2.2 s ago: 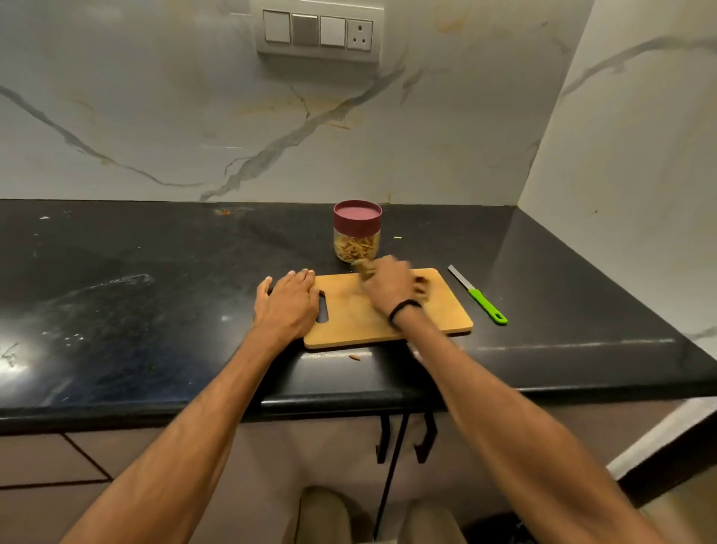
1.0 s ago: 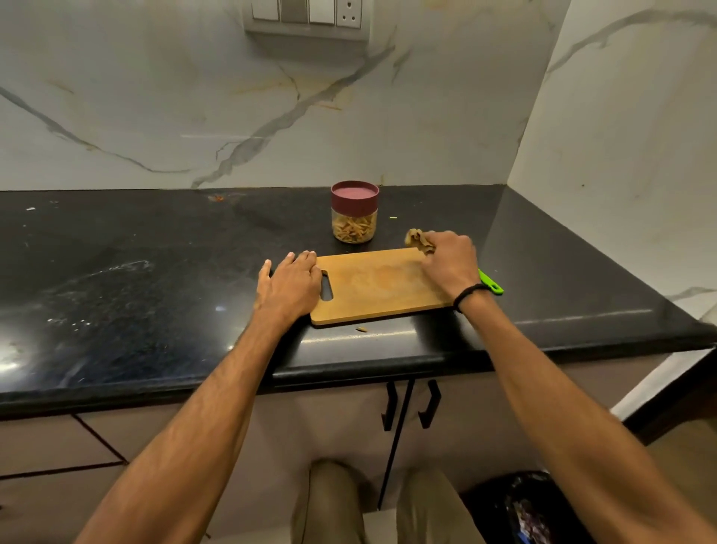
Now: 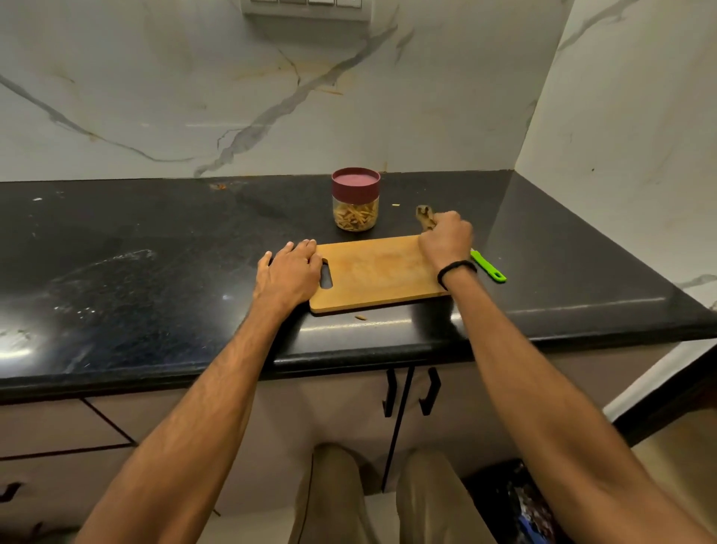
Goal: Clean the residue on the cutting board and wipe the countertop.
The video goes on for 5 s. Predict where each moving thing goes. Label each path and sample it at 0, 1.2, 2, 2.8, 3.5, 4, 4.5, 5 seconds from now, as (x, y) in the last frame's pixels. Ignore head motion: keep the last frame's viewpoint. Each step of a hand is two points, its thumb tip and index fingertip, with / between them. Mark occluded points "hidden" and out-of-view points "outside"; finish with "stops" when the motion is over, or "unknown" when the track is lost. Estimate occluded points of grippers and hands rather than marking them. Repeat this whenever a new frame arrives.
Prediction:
mustard yellow cleaning cloth: (431, 221) (370, 264) (404, 236) (433, 235) (418, 260) (424, 262) (413, 241) (414, 236)
right hand: (428, 233)/(427, 235) (343, 287)/(333, 250) (411, 258)/(399, 234) (440, 261)/(431, 232) (402, 290)/(405, 259) (414, 299)/(417, 261) (402, 260)/(409, 235) (413, 262)/(409, 232)

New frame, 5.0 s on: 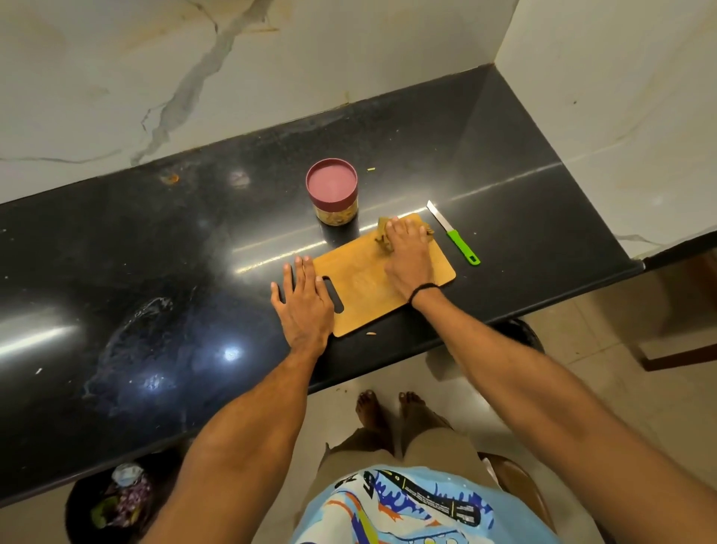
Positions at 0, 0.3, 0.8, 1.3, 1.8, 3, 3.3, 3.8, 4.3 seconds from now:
mustard yellow cleaning cloth: (399, 233) (344, 286) (354, 301) (356, 302) (447, 261) (499, 234) stops
snack jar with maroon lid: (333, 192) (333, 192) (333, 192) (333, 192) (333, 192) (333, 192) (328, 188) (269, 215) (267, 221)
green-handled knife: (454, 233) (454, 233) (454, 233) (454, 233) (454, 233) (443, 219) (342, 168) (274, 209) (268, 214)
left hand: (316, 279)/(302, 258) (316, 281)/(302, 260) (316, 281)/(303, 261) (317, 282)/(303, 261) (315, 279)/(291, 262) (356, 220)/(286, 202) (364, 199)/(305, 184) (304, 229)/(257, 216) (318, 286)/(319, 299)
right hand: (400, 258)/(392, 222) (363, 305)/(338, 277) (371, 331)/(345, 298) (345, 322)/(337, 301) (462, 246)/(451, 242) (440, 222)/(450, 234) (345, 174)/(351, 172) (279, 206)/(278, 204) (431, 240)/(441, 241)

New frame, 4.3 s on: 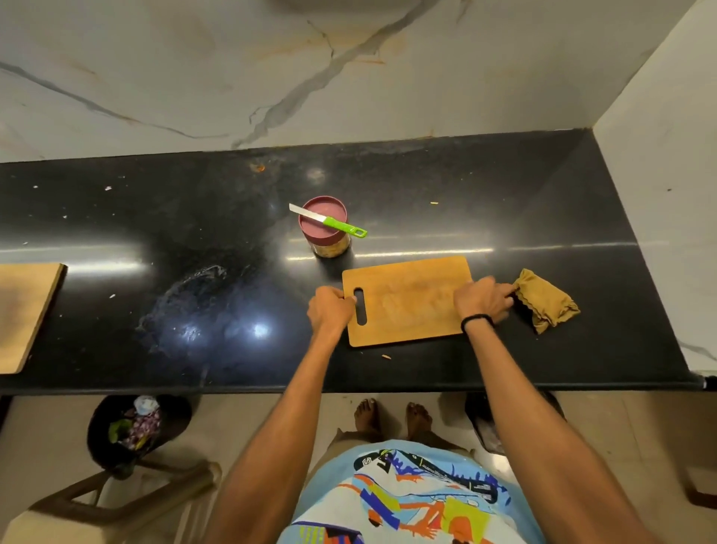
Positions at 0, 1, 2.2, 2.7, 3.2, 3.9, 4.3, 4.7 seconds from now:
small wooden cutting board with handle slot: (409, 301) (357, 290) (349, 296) stops
mustard yellow cleaning cloth: (544, 299) (514, 287) (563, 356) (541, 308) (401, 194) (545, 238) (402, 166) (511, 186)
left hand: (352, 298)/(350, 310) (328, 298)/(323, 282) (372, 302)/(382, 286) (406, 262)/(417, 245) (374, 249)/(372, 228) (392, 237)/(394, 218) (380, 229)/(384, 208) (414, 238)/(423, 219)
right hand: (472, 287)/(483, 290) (520, 289)/(523, 299) (545, 344)/(577, 334) (519, 287)/(533, 283) (401, 205)/(406, 194) (537, 256)/(565, 243) (383, 178)/(372, 160) (497, 198)/(486, 184)

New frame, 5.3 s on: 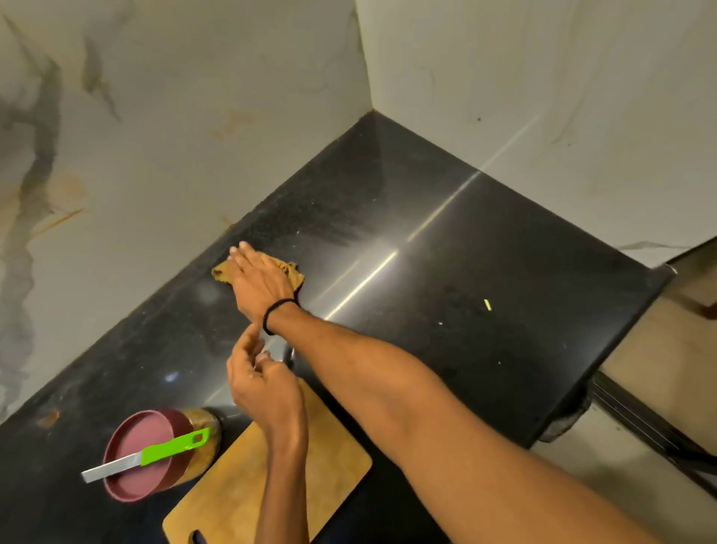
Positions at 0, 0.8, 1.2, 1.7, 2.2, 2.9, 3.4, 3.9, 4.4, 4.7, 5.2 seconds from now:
mustard yellow cleaning cloth: (260, 271) (404, 325) (544, 332) (313, 237) (585, 276) (450, 286) (484, 284) (295, 220) (440, 346) (625, 354) (424, 291)
left hand: (262, 359)/(254, 329) (315, 328)/(317, 299) (318, 311)/(317, 284) (269, 309)/(264, 282) (286, 323)/(279, 296) (316, 336)/(312, 309) (304, 338)/(299, 315) (279, 359)/(272, 335) (365, 384)/(356, 353) (365, 399)/(356, 365) (298, 481)/(285, 440)
right hand: (243, 280)/(234, 251) (376, 332)/(385, 297) (516, 320)/(526, 306) (289, 254)/(289, 219) (553, 253)/(583, 255) (458, 316)/(453, 274) (457, 300)/(481, 271) (299, 238)/(285, 222) (455, 355)/(426, 332) (603, 325)/(595, 338) (384, 332)/(365, 314)

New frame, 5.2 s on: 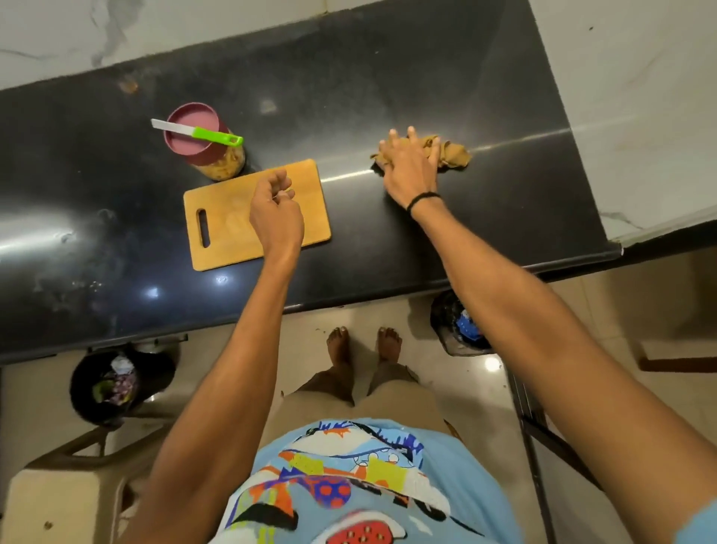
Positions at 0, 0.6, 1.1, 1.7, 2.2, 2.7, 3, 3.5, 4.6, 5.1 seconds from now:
small wooden cutting board with handle slot: (253, 216) (253, 216) (253, 216) (253, 216) (251, 216) (401, 168) (420, 178) (408, 168) stops
mustard yellow cleaning cloth: (437, 155) (535, 223) (372, 245) (363, 260) (322, 235) (485, 184) (499, 199) (414, 194) (407, 184) (308, 89)
snack jar with maroon lid: (205, 141) (205, 141) (205, 141) (205, 141) (205, 141) (205, 141) (205, 141) (198, 138) (397, 78) (397, 78)
left hand: (280, 204)/(284, 178) (317, 215)/(312, 194) (261, 236)/(199, 216) (258, 238)/(197, 221) (205, 226)/(174, 232) (341, 186)/(321, 186) (368, 201)/(346, 189) (240, 147)/(169, 156) (380, 125)/(332, 79) (215, 168)/(194, 141)
right hand: (389, 166)/(384, 147) (537, 222)/(527, 221) (359, 249)/(368, 236) (367, 279)/(364, 256) (329, 197)/(331, 217) (496, 150)/(497, 169) (509, 171)/(508, 179) (427, 159)/(416, 176) (419, 155)/(413, 177) (297, 111)/(314, 93)

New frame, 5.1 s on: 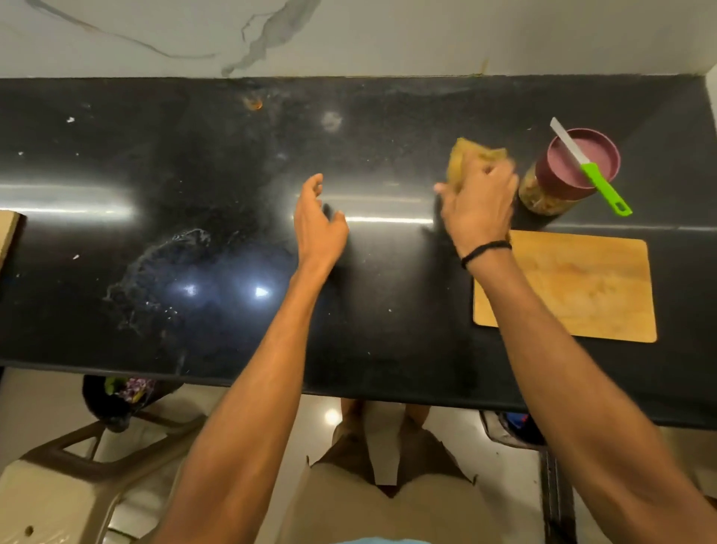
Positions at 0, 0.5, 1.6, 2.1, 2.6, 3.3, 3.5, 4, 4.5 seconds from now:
mustard yellow cleaning cloth: (470, 164) (466, 171) (333, 281) (283, 349) (476, 350) (480, 334) (338, 349) (652, 374) (549, 340)
left hand: (335, 217)/(320, 183) (291, 220)/(285, 193) (266, 236)/(267, 212) (253, 226)/(250, 202) (286, 242)/(286, 216) (328, 240)/(333, 214) (355, 234)/(361, 209) (456, 272)/(466, 251) (482, 281)/(488, 264)
right hand: (450, 183)/(474, 168) (439, 155)/(483, 139) (298, 285)/(308, 251) (239, 311)/(255, 301) (468, 325)/(498, 326) (477, 329)/(475, 326) (306, 324)/(304, 317) (652, 382)/(641, 371) (559, 354)/(547, 347)

